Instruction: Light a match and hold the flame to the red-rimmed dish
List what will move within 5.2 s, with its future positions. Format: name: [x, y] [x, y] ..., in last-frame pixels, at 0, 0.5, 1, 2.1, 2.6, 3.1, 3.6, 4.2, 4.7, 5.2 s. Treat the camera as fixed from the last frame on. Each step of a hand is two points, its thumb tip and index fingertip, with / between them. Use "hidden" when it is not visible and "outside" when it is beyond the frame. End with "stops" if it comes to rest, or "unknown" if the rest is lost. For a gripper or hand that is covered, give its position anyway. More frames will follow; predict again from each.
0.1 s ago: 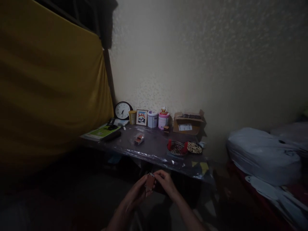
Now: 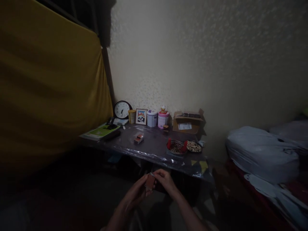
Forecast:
small brown matchbox: [150, 182] [149, 185] [149, 188] [149, 188] [148, 190] [148, 186] [146, 185] [146, 185] [147, 180] [148, 179]
wooden matchstick: hidden hidden hidden hidden hidden [155, 178] hidden hidden [157, 171] [153, 173]
left hand: [147, 176]/[152, 175] [148, 178]/[153, 177] [149, 181]/[152, 180] [150, 186]/[151, 180] [152, 181]/[155, 183] [150, 179]/[154, 180] [147, 176]/[147, 180] [148, 176]/[150, 174] stops
right hand: [154, 173]/[153, 176] [155, 178]/[152, 178] [155, 182]/[154, 183] [157, 185]/[154, 185] [154, 184]/[152, 185] [156, 173]/[158, 175] [151, 182]/[151, 181] [151, 183]/[151, 179] [161, 169]/[159, 169] [156, 174]/[154, 175]

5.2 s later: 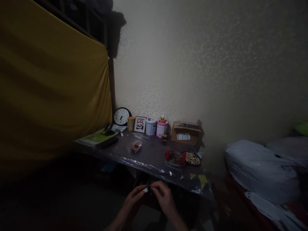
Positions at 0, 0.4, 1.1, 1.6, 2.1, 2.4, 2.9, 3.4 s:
small brown matchbox: [143, 192] [144, 193] [145, 183] [142, 186] [139, 190] stops
wooden matchstick: [150, 187] [150, 189] [158, 175] [174, 168] [181, 158] [180, 156] [179, 155] [176, 152]
left hand: [143, 191]/[145, 187] [143, 192]/[145, 189] [145, 181]/[148, 180] [143, 184]/[145, 184] [138, 189]/[142, 188] [139, 189]/[143, 189] [140, 191]/[142, 189] [139, 188]/[141, 190]
right hand: [153, 187]/[151, 189] [153, 188]/[151, 189] [161, 180]/[157, 177] [179, 170]/[177, 169] [185, 160]/[184, 160] [185, 158]/[183, 159] [182, 157]/[181, 156] [179, 155]/[180, 155]

